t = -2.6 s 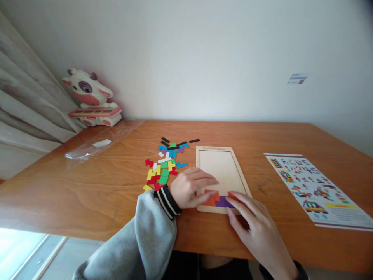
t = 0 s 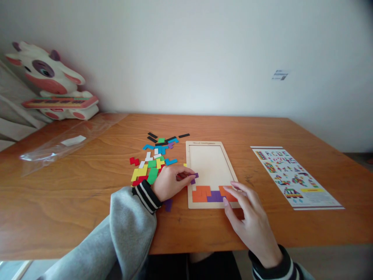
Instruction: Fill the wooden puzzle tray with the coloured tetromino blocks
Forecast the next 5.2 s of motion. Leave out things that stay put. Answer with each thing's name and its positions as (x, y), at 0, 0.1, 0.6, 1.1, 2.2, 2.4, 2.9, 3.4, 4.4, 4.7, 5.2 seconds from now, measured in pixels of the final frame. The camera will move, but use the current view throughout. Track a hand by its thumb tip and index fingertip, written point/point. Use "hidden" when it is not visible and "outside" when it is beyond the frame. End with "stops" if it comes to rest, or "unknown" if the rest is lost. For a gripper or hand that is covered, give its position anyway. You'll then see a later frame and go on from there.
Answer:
purple L-shaped block: (195, 178) (196, 179) (195, 184) stops
purple L-shaped block: (171, 145) (171, 145) (171, 145) (171, 145) hidden hidden (172, 159) (174, 162) (212, 202) (236, 184) (242, 186)
left hand: (195, 177)/(196, 176) (196, 178)/(198, 178) (197, 182)/(200, 182) (197, 184)/(200, 184) (176, 161)/(175, 152) (176, 160)/(176, 152) (176, 160)/(179, 153) (177, 162)/(181, 155) (205, 202)/(208, 203) (202, 194)/(207, 191) (198, 187)/(203, 186)
right hand: (228, 200)/(225, 187) (228, 200)/(225, 188) (227, 200)/(225, 187) (223, 204)/(218, 189) (222, 206)/(216, 189) (223, 205)/(218, 188) (226, 201)/(225, 183) (226, 202)/(224, 185) (219, 216)/(207, 205) (237, 199)/(233, 190) (245, 191)/(244, 186)

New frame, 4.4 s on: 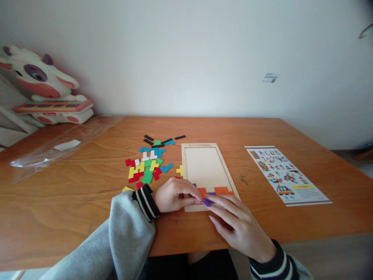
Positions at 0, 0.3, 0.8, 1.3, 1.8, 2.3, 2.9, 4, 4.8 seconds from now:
purple L-shaped block: (207, 202) (231, 184) (237, 185) (232, 182) (228, 183) (226, 182) (230, 188) stops
left hand: (201, 202)/(204, 204) (198, 195)/(203, 192) (194, 188)/(199, 187) (194, 189)/(199, 189) (194, 188)/(199, 188) (194, 188)/(199, 189) (199, 215)/(204, 191) (184, 184)/(189, 172) (148, 204)/(142, 183)
right hand: (215, 216)/(203, 205) (232, 198)/(228, 190) (240, 190)/(239, 185) (238, 188)/(234, 183) (232, 191)/(228, 181) (229, 195)/(227, 178) (228, 197)/(226, 181) (221, 202)/(224, 181) (219, 206)/(223, 182)

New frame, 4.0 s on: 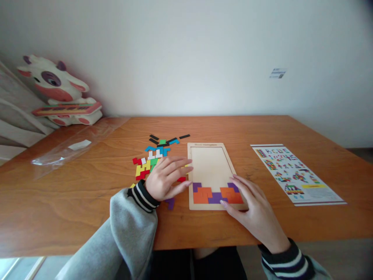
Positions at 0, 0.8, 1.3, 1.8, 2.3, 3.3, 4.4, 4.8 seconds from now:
green square block: (153, 176) (153, 176) (153, 176) (153, 176) (151, 175) (200, 163) (215, 185) (215, 188)
left hand: (189, 181)/(194, 170) (155, 200)/(148, 180) (162, 197)/(157, 181) (156, 180)/(153, 173) (151, 180)/(153, 169) (202, 166)/(199, 160) (202, 175)/(204, 173) (201, 175)/(204, 174)
right hand: (226, 199)/(229, 179) (224, 203)/(228, 180) (226, 202)/(224, 186) (226, 201)/(225, 186) (228, 200)/(227, 184) (204, 168)/(201, 165) (212, 184)/(211, 181) (213, 188)/(211, 187)

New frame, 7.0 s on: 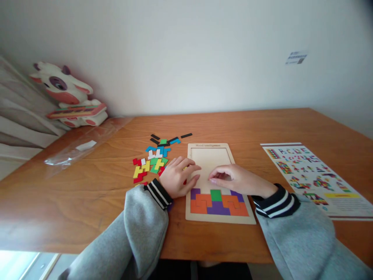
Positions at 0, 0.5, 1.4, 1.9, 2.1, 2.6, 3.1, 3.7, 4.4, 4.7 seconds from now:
green square block: (154, 170) (154, 170) (154, 170) (151, 172) (151, 171) (154, 173) (174, 171) (209, 162) (213, 174) (214, 177)
green square block: (164, 161) (164, 160) (183, 161) stops
yellow T-shaped block: (159, 164) (158, 163) (177, 167) stops
left hand: (197, 175)/(200, 169) (164, 161)/(159, 160) (156, 172)/(163, 164) (155, 174)/(163, 167) (152, 174)/(157, 166) (150, 177)/(157, 167) (169, 175)/(176, 165) (173, 161)/(171, 156) (161, 161)/(161, 158) (163, 161)/(163, 159)
right hand: (209, 181)/(208, 183) (208, 178)/(208, 180) (208, 179)/(207, 180) (209, 178)/(208, 180) (209, 178)/(208, 180) (209, 178)/(208, 179) (205, 176)/(203, 175) (209, 163)/(207, 165) (211, 171)/(211, 172) (211, 175)/(213, 176)

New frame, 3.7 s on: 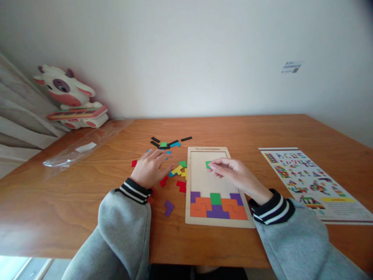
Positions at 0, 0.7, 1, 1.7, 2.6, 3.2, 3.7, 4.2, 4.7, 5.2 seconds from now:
green square block: (209, 165) (214, 178) (214, 181) (215, 190) stops
green square block: hidden (157, 166) (159, 166) (159, 165) (201, 178) (213, 179) (214, 180) stops
left hand: (174, 164)/(172, 159) (162, 164)/(162, 160) (164, 164)/(164, 161) (164, 163)/(164, 162) (198, 181)/(200, 178) (199, 188)/(203, 189) (200, 192)/(205, 193) (193, 178)/(196, 176) (184, 172)/(187, 164) (181, 168)/(183, 165)
right hand: (209, 167)/(207, 168) (212, 174)/(211, 175) (211, 179)/(213, 179) (208, 185)/(214, 185) (204, 180)/(203, 180) (211, 173)/(209, 173) stops

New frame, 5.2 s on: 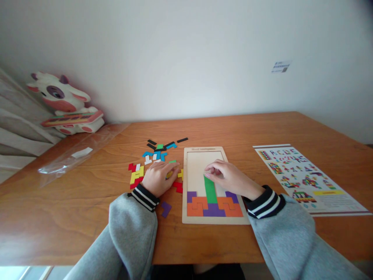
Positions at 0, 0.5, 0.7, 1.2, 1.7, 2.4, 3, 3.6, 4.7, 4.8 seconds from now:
green square block: (173, 163) (172, 164) (174, 165) (174, 166) (195, 179) (208, 169) stops
green square block: (160, 146) (160, 146) (160, 146) (160, 146) (160, 146) (160, 146) (160, 146) hidden (168, 160) (170, 160)
left hand: (177, 169)/(179, 166) (173, 166)/(171, 161) (175, 167)/(172, 161) (175, 168)/(172, 159) (194, 185)/(195, 179) (196, 187)/(200, 185) (196, 187)/(199, 187) (169, 153)/(168, 145) (173, 161)/(170, 154) (173, 161)/(172, 154)
right hand: (206, 174)/(205, 173) (206, 174)/(205, 174) (206, 174)/(205, 174) (206, 174)/(205, 174) (200, 177)/(197, 170) (208, 167)/(206, 166) (208, 168)/(203, 169) (208, 167)/(205, 167) stops

